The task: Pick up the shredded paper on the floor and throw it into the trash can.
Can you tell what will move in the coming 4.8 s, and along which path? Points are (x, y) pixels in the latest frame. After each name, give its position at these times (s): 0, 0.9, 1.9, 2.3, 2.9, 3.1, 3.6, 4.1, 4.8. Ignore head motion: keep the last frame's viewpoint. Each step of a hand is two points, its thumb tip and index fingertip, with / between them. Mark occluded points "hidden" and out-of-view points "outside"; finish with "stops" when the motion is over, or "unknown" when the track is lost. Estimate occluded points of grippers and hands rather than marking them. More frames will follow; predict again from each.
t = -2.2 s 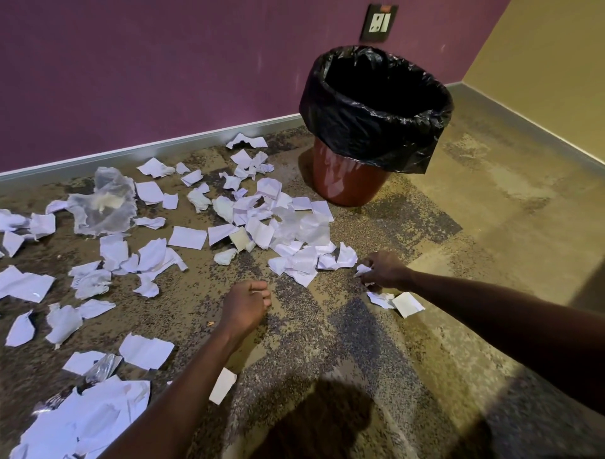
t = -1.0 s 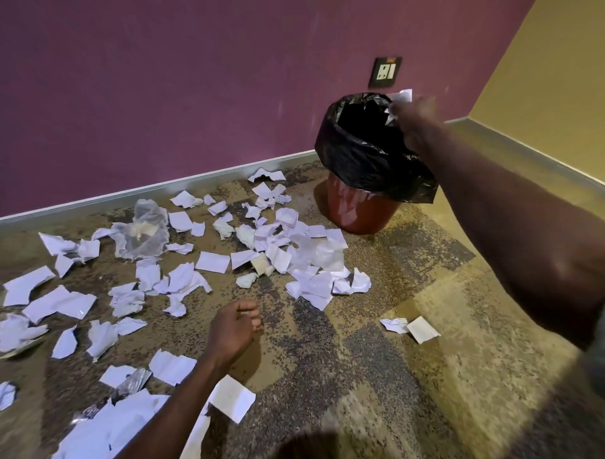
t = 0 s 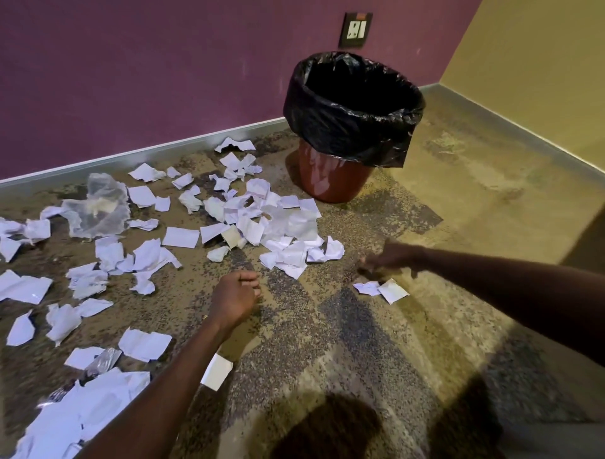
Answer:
bunch of white paper scraps: (383, 290) (324, 253) (266, 283) (254, 287) (245, 271) (247, 274) (268, 267) (270, 298) (274, 283)
left hand: (249, 288)/(258, 278) (215, 298)/(223, 286) (214, 300)/(222, 292) (235, 272)/(250, 283) (243, 268)/(255, 290) (261, 304)/(250, 286) (255, 313)/(257, 295) (250, 304)/(248, 294) (197, 325)/(204, 320)
right hand: (363, 260)/(385, 270) (322, 235)/(333, 227) (279, 277)/(280, 277) (252, 287)/(254, 282) (253, 258)/(239, 256) (254, 269)/(232, 266) (263, 274)/(273, 266) (268, 307)/(257, 282) (272, 284)/(270, 266)

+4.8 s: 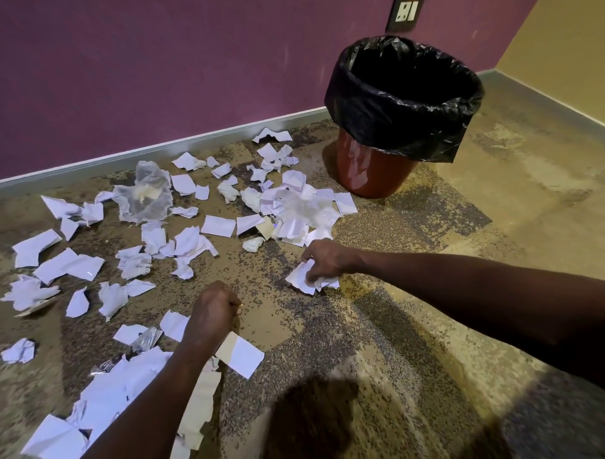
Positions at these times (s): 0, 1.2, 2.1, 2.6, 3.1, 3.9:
bunch of white paper scraps: (308, 277) (287, 269) (391, 66) hidden hidden hidden
large wad of white paper pieces: (121, 386) (121, 386) (121, 386) (121, 386) (121, 386) (145, 388)
left hand: (232, 313)/(239, 308) (270, 261)/(270, 265) (258, 235)/(260, 240) (244, 242)/(254, 254) (208, 252)/(218, 265) (127, 349)/(98, 389)
right hand: (306, 279)/(305, 260) (280, 254)/(291, 250) (386, 74)/(383, 78) (436, 25)/(426, 36) (284, 177)/(275, 173) (221, 442)/outside

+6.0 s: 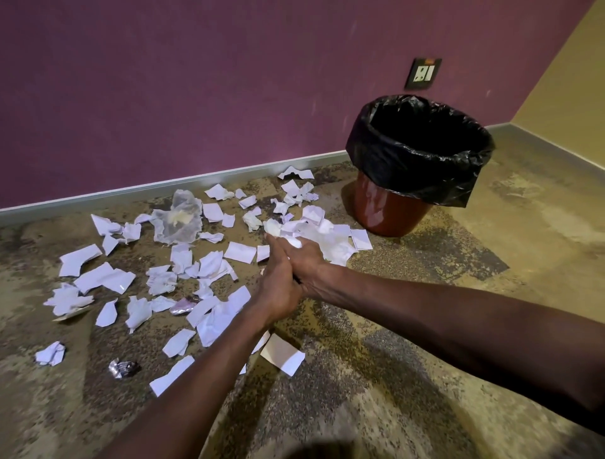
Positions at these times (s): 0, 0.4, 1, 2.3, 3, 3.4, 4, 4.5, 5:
large wad of white paper pieces: (286, 238) (302, 231) (417, 123) hidden hidden hidden hidden hidden hidden
bunch of torn white paper sheets: (219, 317) (219, 317) (219, 317) (226, 341) (241, 284) (249, 264) (272, 253) (365, 123) (411, 126)
left hand: (294, 275)/(270, 234) (312, 264)/(263, 219) (269, 282)/(223, 240) (201, 344)/(210, 344) (222, 285)/(220, 282) (244, 268)/(244, 271) (270, 275)/(254, 259) (270, 283)/(255, 265) (257, 296)/(243, 277)
right hand: (267, 234)/(277, 243) (294, 214)/(304, 217) (459, 82)/(423, 102) (255, 352)/(218, 322) (262, 276)/(261, 275) (263, 263)/(259, 258) (285, 238)/(278, 240) (371, 126)/(368, 122) (447, 86)/(442, 95)

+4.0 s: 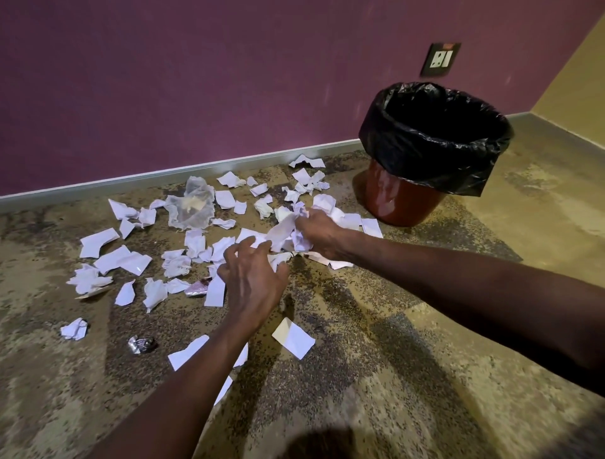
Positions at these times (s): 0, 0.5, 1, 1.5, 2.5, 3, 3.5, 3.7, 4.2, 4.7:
bunch of torn white paper sheets: (288, 234) (384, 104) (428, 111) hidden hidden hidden hidden hidden hidden hidden
rectangular white paper piece: (294, 338) (294, 338) (294, 338) (294, 338) (286, 326) (246, 299) (254, 291) (252, 280) hidden hidden
handful of flat white paper pieces: (232, 364) (232, 364) (232, 364) (232, 364) (225, 340) (207, 372) (216, 341) (223, 292) (254, 261) (310, 185)
left hand: (282, 260)/(267, 244) (282, 267)/(268, 250) (269, 280)/(255, 262) (253, 291)/(248, 273) (247, 325)/(237, 319) (216, 381)/(216, 358) (205, 349)/(216, 339) (217, 307)/(223, 292) (243, 267)/(246, 247) (287, 229)/(260, 208)
right hand: (296, 224)/(290, 226) (386, 112)/(383, 108) (466, 70)/(461, 80) (425, 98)/(417, 96) (280, 326)/(288, 314) (253, 302)/(247, 292) (256, 297)/(254, 285) (256, 289)/(247, 277) (242, 250)/(237, 256) (306, 188)/(305, 187)

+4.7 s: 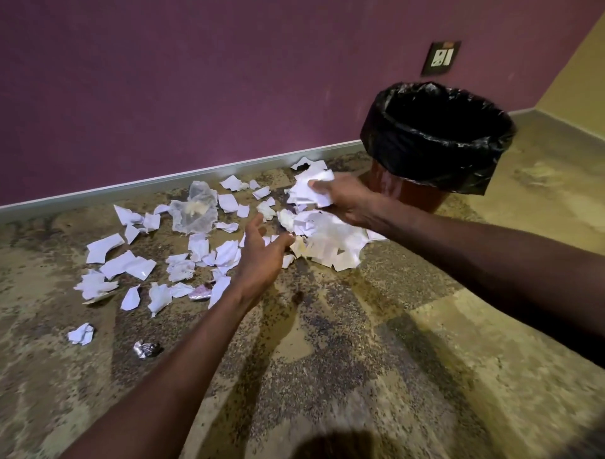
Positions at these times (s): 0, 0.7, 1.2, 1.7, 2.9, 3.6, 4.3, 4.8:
handful of flat white paper pieces: (310, 187) (457, 132) hidden hidden hidden hidden hidden hidden
handful of crumpled paper scraps: (95, 286) (95, 286) (95, 286) (95, 286) (110, 286) (144, 301) (136, 294) (157, 296)
left hand: (289, 232)/(262, 212) (269, 246)/(250, 222) (212, 289)/(199, 268) (145, 348)/(157, 335) (120, 298)/(99, 293) (153, 303)/(145, 305) (131, 293)/(128, 302) (161, 302)/(155, 304)
right hand: (307, 190)/(307, 189) (468, 42)/(449, 72) (326, 140)/(325, 141) (269, 293)/(263, 280) (261, 299)/(257, 281) (276, 308)/(255, 283) (294, 316)/(293, 307) (292, 311)/(296, 306)

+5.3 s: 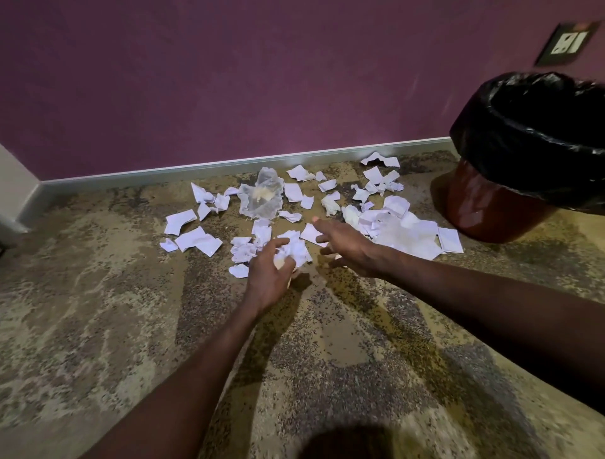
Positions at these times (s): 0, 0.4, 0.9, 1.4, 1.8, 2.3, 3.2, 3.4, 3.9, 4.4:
handful of crumpled paper scraps: (282, 256) (325, 236) (360, 214) (532, 95) (559, 130) hidden hidden hidden hidden hidden
shiny pink wrapper with scraps: (259, 277) (259, 277) (259, 277) (259, 277) (259, 277) (263, 277) (271, 277) (272, 267) (338, 242) hidden
left hand: (290, 255)/(288, 241) (325, 239)/(336, 245) (342, 188)/(387, 209) (367, 165)/(366, 167) (315, 196)/(310, 204) (284, 279)/(254, 244) (275, 279)/(270, 277) (276, 261)/(276, 268) (344, 244)/(351, 247) (340, 230)/(345, 227)
right hand: (311, 219)/(312, 228) (324, 231)/(310, 243) (357, 206)/(346, 221) (538, 69)/(524, 96) outside/(599, 64) (474, 112)/(482, 106) (370, 244)/(379, 246) (360, 246)/(369, 250) (338, 237)/(318, 255) (347, 244)/(331, 249)

